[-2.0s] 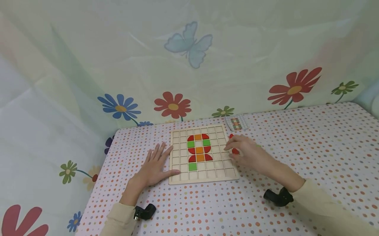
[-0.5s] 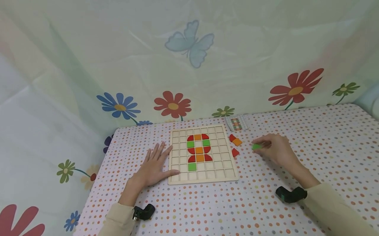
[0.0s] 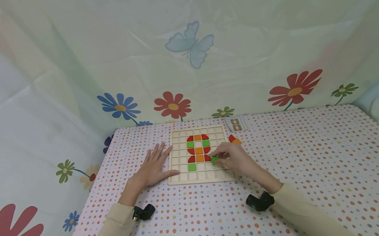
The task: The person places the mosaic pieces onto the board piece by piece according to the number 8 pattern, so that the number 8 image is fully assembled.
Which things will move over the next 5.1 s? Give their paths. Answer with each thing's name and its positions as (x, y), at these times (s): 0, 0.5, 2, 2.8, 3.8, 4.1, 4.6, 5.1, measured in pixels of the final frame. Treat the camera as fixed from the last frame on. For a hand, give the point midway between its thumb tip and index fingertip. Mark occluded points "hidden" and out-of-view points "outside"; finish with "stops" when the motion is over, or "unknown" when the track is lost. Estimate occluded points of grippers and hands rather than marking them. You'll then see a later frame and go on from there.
green square tile: (215, 159) (209, 165) stops
red quarter-circle tile: (232, 138) (232, 138) hidden (231, 137) (223, 140) (202, 158) (193, 174) (193, 175)
right hand: (221, 159) (214, 165) (230, 145) (239, 138) (229, 142) (208, 161) (198, 173) (197, 175)

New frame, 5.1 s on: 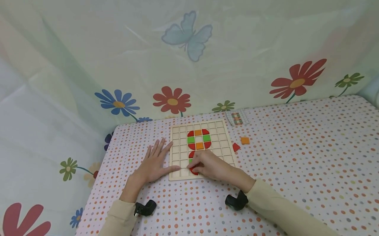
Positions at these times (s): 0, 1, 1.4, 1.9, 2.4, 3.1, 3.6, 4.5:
orange square tile: (245, 140) (245, 140) (245, 140) (245, 140) (245, 141) (232, 146) (204, 167) (202, 171)
right hand: (198, 171) (200, 172) (208, 163) (249, 141) (251, 143) (239, 147) (210, 167) (208, 171)

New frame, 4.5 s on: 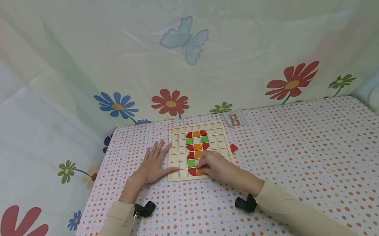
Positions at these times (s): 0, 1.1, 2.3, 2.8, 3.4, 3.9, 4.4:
red quarter-circle tile: (233, 147) (233, 148) (235, 147) (223, 155) (209, 170) stops
right hand: (206, 172) (236, 148) (239, 149) (225, 161) (216, 168) stops

